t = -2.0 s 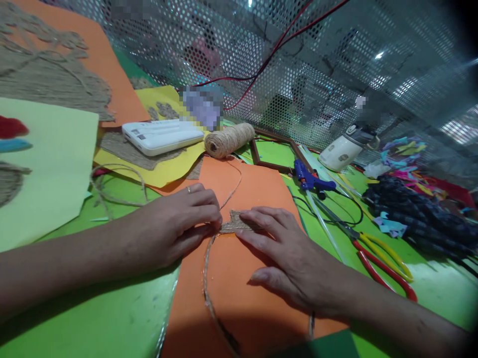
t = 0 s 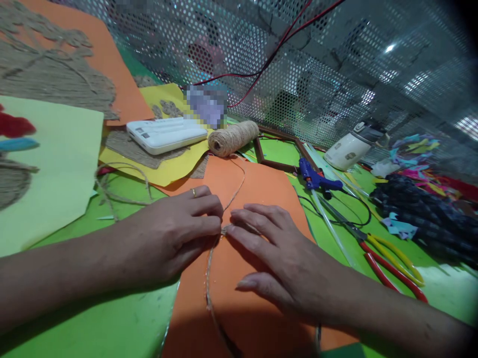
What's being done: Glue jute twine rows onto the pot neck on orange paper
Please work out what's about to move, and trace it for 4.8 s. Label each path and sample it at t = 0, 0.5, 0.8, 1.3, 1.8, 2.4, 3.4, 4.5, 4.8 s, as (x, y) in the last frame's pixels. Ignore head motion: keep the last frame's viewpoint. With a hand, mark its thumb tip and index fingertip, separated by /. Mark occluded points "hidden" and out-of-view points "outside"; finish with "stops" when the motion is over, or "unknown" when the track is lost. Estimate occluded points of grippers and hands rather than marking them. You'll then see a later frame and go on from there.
left hand: (216, 228)/(212, 249) (215, 234)/(210, 251) (216, 236)/(214, 250) (221, 224)/(212, 237) (219, 226)/(211, 241) (220, 227)/(215, 247) (221, 227)/(213, 244) (214, 229)/(213, 243) (213, 231)/(213, 248)
right hand: (234, 283)/(227, 232) (255, 241)/(241, 226) (235, 271)/(225, 235) (256, 250)/(239, 243) (254, 253)/(223, 241) (260, 243)/(237, 243) (266, 233)/(241, 232) (250, 242)/(222, 237) (251, 248)/(219, 236)

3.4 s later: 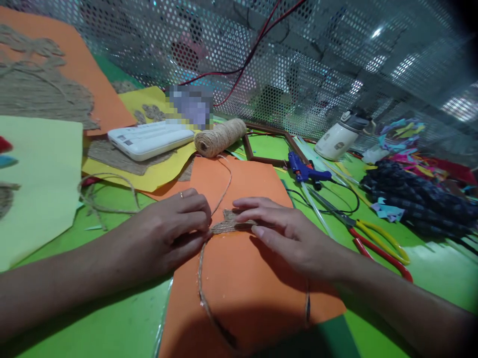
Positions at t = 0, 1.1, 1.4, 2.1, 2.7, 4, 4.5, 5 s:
left hand: (209, 227)/(203, 244) (203, 230)/(203, 243) (201, 231)/(202, 248) (202, 231)/(202, 246) (205, 231)/(208, 245) (254, 255)/(240, 255) (253, 247)/(245, 245) (252, 243)/(243, 244)
right hand: (253, 229)/(229, 231) (239, 239)/(212, 236) (241, 244)/(209, 236) (245, 241)/(215, 239) (259, 231)/(244, 239) (279, 241)/(258, 230) (275, 234)/(253, 227) (267, 235)/(260, 236)

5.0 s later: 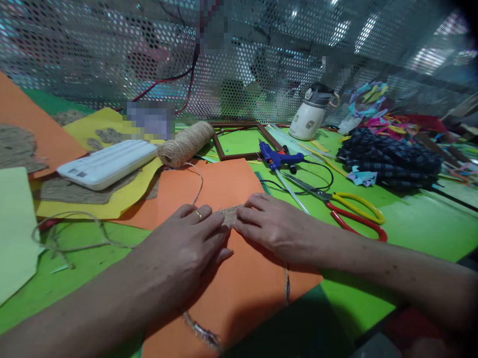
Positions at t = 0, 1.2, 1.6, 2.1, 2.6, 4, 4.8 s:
left hand: (228, 244)/(222, 247) (232, 242)/(227, 248) (232, 247)/(230, 242) (234, 245)/(231, 248) (237, 252)/(237, 247) (259, 240)/(247, 236) (260, 240)/(252, 231)
right hand: (243, 232)/(240, 234) (252, 224)/(235, 226) (258, 219)/(235, 226) (256, 217)/(243, 220) (266, 212)/(262, 221) (266, 209)/(264, 218) (261, 212)/(261, 219)

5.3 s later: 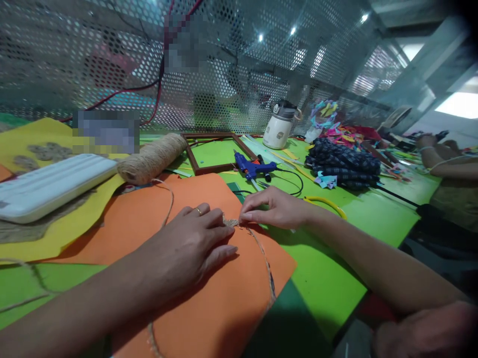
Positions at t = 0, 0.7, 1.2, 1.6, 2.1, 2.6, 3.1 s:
blue hot glue gun: (250, 167) (250, 167) (250, 167) (250, 167) (250, 167) (250, 167) (251, 154)
left hand: (237, 248)/(232, 250) (236, 246)/(231, 243) (217, 218)/(222, 206) (196, 210)/(203, 205) (190, 236)/(192, 226) (168, 220)/(177, 212) (168, 239)/(177, 230)
right hand: (242, 218)/(241, 226) (236, 210)/(250, 205) (258, 162)/(267, 181) (266, 155)/(271, 167) outside (268, 185)/(262, 174) (249, 160)/(250, 150)

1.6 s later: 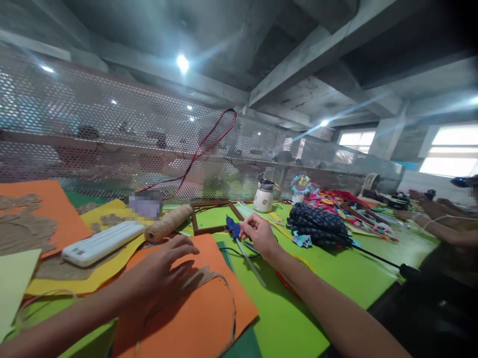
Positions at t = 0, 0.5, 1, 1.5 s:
blue hot glue gun: (235, 229) (235, 229) (235, 229) (241, 219)
left hand: (191, 259)/(197, 257) (183, 279)/(186, 277) (173, 265)/(179, 263) (169, 281)/(175, 279)
right hand: (236, 221)/(244, 228) (368, 334)/outside (248, 243)/(245, 234) (240, 223)/(242, 215)

